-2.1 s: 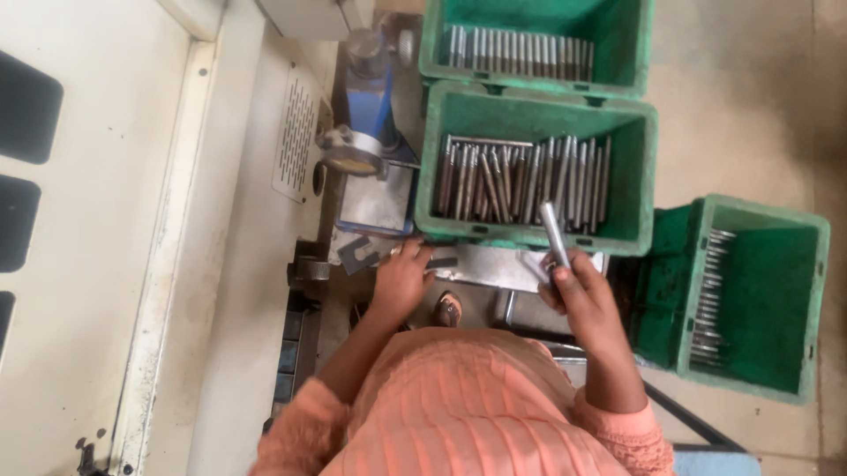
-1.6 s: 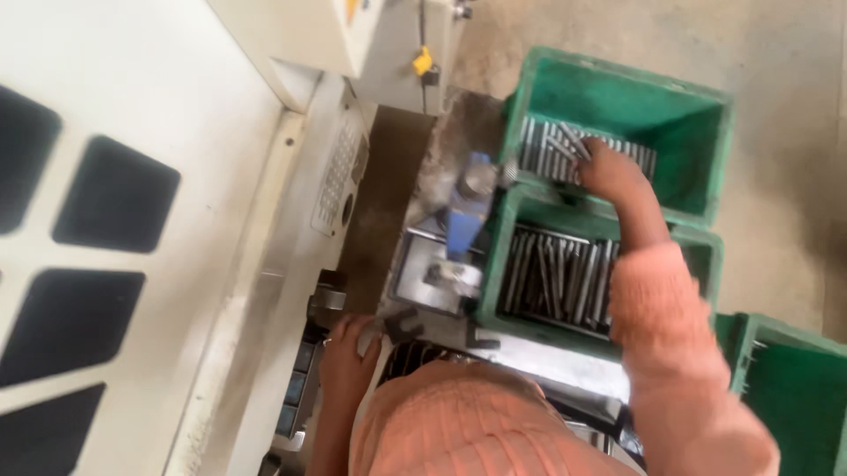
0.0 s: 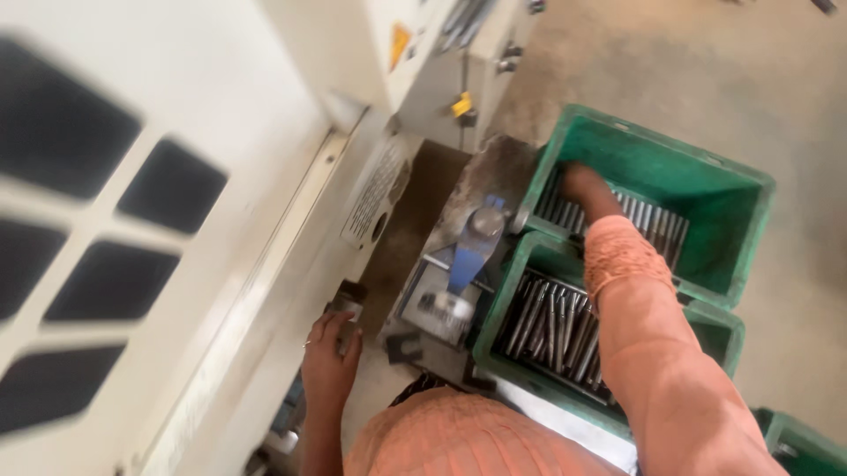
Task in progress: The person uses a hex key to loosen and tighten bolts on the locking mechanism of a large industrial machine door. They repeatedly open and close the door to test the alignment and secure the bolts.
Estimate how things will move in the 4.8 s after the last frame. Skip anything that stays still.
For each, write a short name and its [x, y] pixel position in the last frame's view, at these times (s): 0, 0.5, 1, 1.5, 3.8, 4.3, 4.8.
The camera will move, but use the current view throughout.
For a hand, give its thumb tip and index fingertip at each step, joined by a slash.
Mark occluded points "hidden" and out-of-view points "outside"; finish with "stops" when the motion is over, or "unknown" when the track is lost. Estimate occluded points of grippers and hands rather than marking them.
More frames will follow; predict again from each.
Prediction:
left hand: [359, 330]/[351, 313] [287, 447]/[271, 435] outside outside outside outside outside
right hand: [559, 177]/[553, 163] [510, 148]/[515, 131] outside outside unknown

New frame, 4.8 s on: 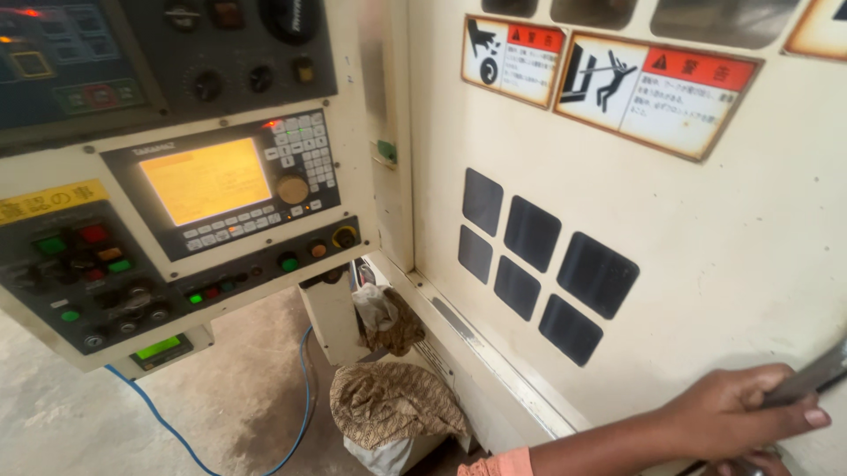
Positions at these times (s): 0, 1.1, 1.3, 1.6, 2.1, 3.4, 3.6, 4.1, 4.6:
left hand: [810, 416]/[797, 427] [800, 422]/[785, 423] [796, 419]/[779, 421] [789, 415]/[785, 415] [781, 416]/[784, 408] [718, 438]/[788, 383] [722, 439]/[788, 383] [725, 415]/[783, 389] [727, 418]/[778, 391]
right hand: [726, 451]/[731, 449] [697, 473]/[728, 464] [697, 469]/[721, 459] [691, 469]/[719, 456] [685, 463]/[712, 450] [681, 464]/[709, 448] [681, 467]/[712, 450] [682, 465]/[713, 448] outside/[721, 450]

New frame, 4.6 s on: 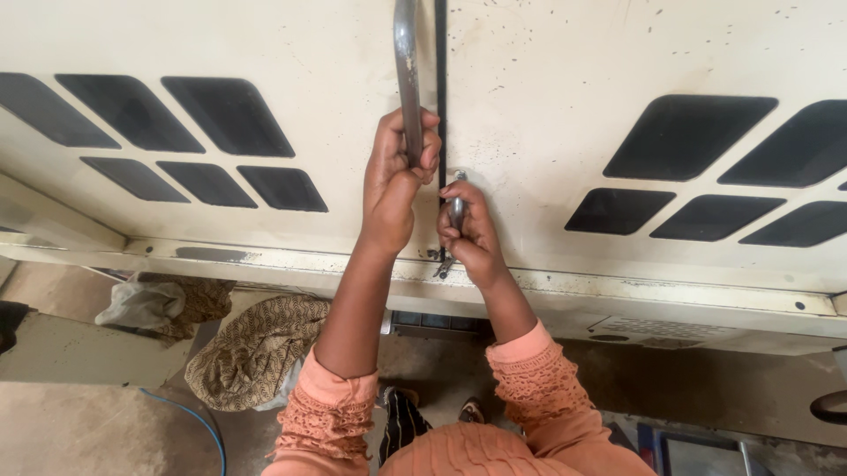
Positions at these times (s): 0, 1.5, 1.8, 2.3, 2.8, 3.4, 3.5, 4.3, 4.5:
left hand: [418, 174]/[430, 117] [425, 377]/[427, 350] [431, 414]/[436, 378] [397, 356]/[397, 337] [394, 347]/[395, 334] [395, 343]/[366, 307] [396, 345]/[366, 306] [393, 356]/[393, 355] [396, 361]/[399, 363]
right hand: [454, 245]/[446, 191] [437, 228]/[448, 189] [440, 230]/[456, 190] [442, 231]/[463, 186] [443, 231]/[472, 186] [445, 233]/[479, 186] [446, 233]/[480, 185] [447, 237]/[473, 190] [488, 266]/[499, 221]

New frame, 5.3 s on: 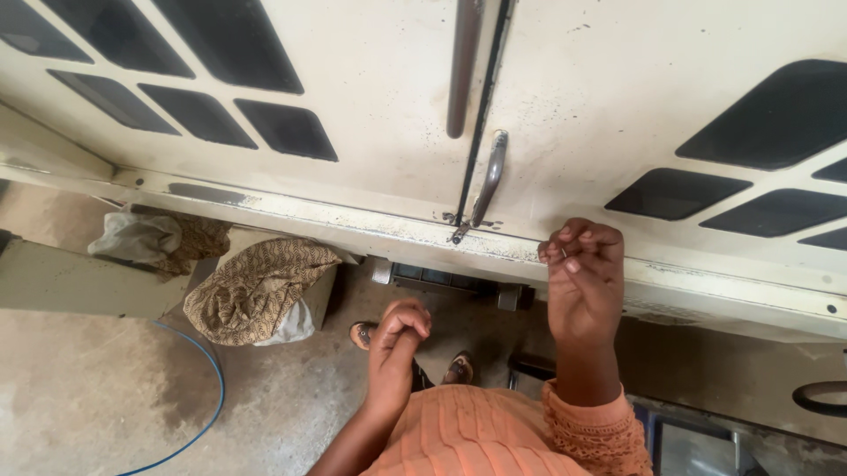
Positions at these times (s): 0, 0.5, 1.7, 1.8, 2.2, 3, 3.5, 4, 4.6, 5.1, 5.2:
cream sliding machine door with short handle: [695, 116] [695, 116] [695, 116] [695, 116] [695, 116] [695, 116] [695, 116] [743, 97] [775, 76] [803, 64] [791, 61]
left hand: [418, 333]/[422, 335] [403, 316]/[408, 316] [467, 46]/[476, 83] [466, 48]/[477, 82] [469, 49]/[478, 79] [466, 50]/[475, 80] [468, 54]/[476, 81] [473, 70]/[478, 85] [469, 75]/[460, 86] [437, 90]/[420, 81] [432, 89]/[412, 81]
right hand: [567, 263]/[588, 241] [531, 238]/[539, 220] [454, 201]/[454, 196] [454, 201]/[453, 196] [454, 201]/[453, 197] [454, 202]/[452, 197] [455, 203]/[452, 197] [456, 203]/[455, 200] [522, 208]/[518, 206] [546, 203]/[542, 207] [545, 200]/[541, 204]

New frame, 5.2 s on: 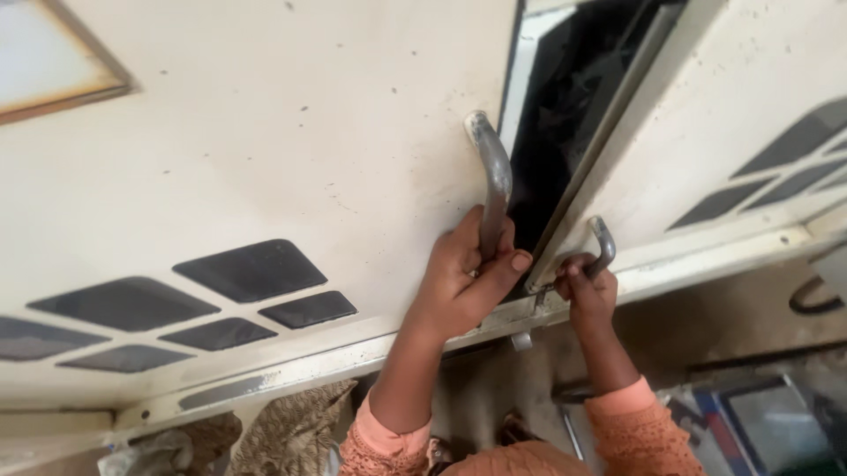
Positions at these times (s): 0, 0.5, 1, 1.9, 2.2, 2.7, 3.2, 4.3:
cream sliding machine door with short handle: [741, 126] [729, 166] [729, 193] [724, 205] [724, 209] [681, 226] [656, 243] [623, 259]
left hand: [523, 253]/[501, 252] [504, 255]/[488, 254] [508, 249]/[492, 251] [516, 260]/[497, 264] [516, 257]/[498, 263] [519, 267]/[501, 268] [526, 270]/[505, 272] [416, 350]/[396, 321]
right hand: [574, 268]/[569, 271] [562, 266]/[557, 273] [561, 264]/[554, 271] [566, 261]/[559, 270] [563, 261]/[555, 271] [518, 279]/[513, 286] [489, 290]/[482, 286] [493, 288]/[492, 294]

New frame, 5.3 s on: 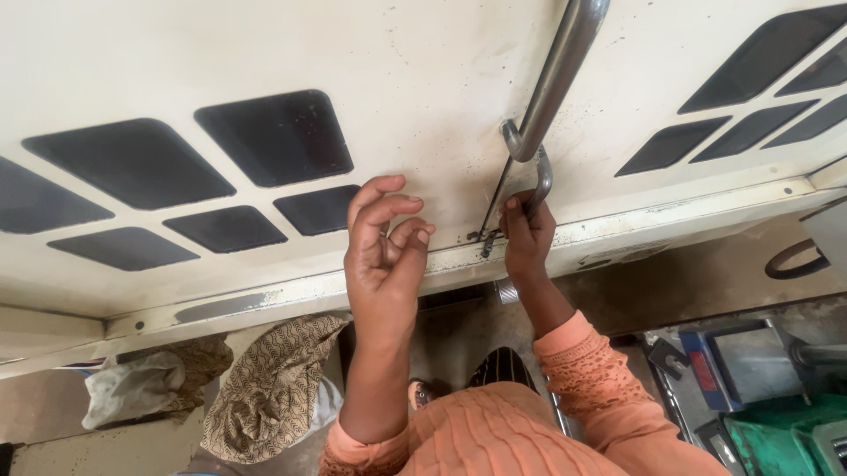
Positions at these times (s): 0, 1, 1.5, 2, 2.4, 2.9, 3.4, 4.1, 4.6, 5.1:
left hand: [421, 236]/[415, 206] [417, 248]/[413, 224] [422, 252]/[398, 244] [405, 255]/[396, 250] [434, 236]/[433, 229] [626, 108]/[570, 24] [666, 72]/outside [602, 96]/[607, 90] [589, 86]/[593, 81] [589, 83]/[591, 79]
right hand: [512, 201]/[509, 208] [511, 201]/[508, 208] [513, 203]/[511, 207] [518, 201]/[515, 204] [524, 211]/[528, 203] [555, 210]/[574, 184] [578, 227]/[596, 209] [508, 216]/[506, 207] stops

